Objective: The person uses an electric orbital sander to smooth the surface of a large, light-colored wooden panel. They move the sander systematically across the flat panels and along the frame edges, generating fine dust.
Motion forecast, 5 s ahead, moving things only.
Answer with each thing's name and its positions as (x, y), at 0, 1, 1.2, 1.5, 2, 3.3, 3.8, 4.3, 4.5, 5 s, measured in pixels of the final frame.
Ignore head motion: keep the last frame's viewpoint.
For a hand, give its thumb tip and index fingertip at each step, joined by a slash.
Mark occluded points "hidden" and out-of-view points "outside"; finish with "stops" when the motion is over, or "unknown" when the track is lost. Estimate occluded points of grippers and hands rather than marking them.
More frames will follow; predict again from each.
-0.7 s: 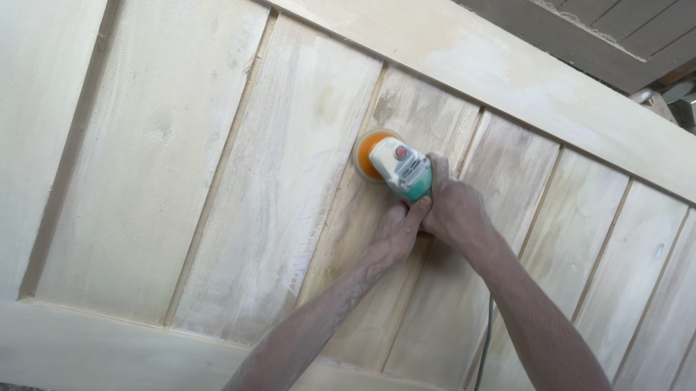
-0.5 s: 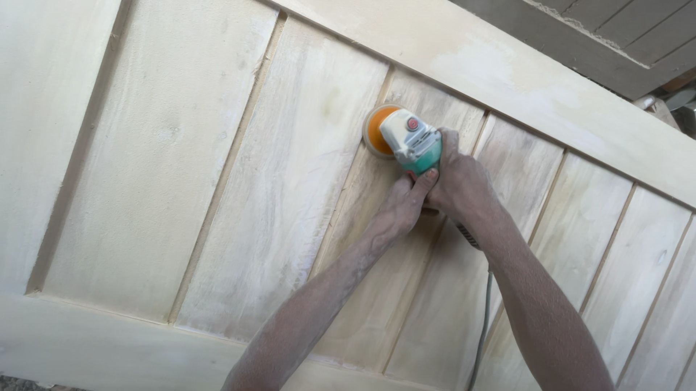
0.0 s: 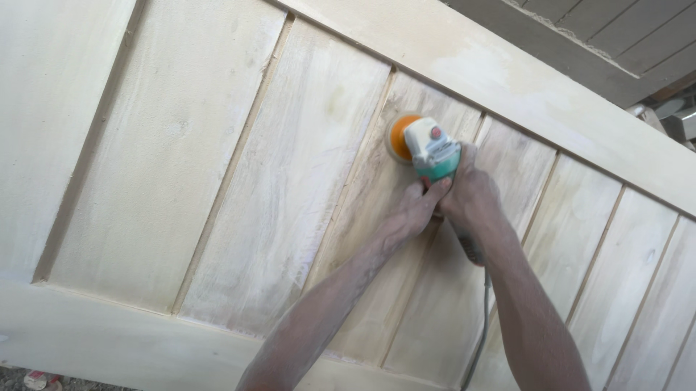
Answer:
white and teal electric sander with orange disc: (431, 150) (409, 146) (432, 124) (466, 137) (425, 260) (354, 317) (324, 374) (362, 390) outside (394, 388)
left hand: (448, 179)/(446, 187) (429, 178)/(432, 185) (446, 154)/(447, 169) (481, 165)/(472, 179) (436, 297)/(430, 292) (367, 358)/(367, 345) outside outside outside outside
right hand: (431, 187)/(465, 149) (415, 182)/(449, 142) (433, 161)/(467, 127) (464, 174)/(503, 142) (423, 292)/(456, 254) (362, 353)/(388, 309) outside/(359, 361) outside/(396, 378) outside/(413, 388) outside/(425, 379)

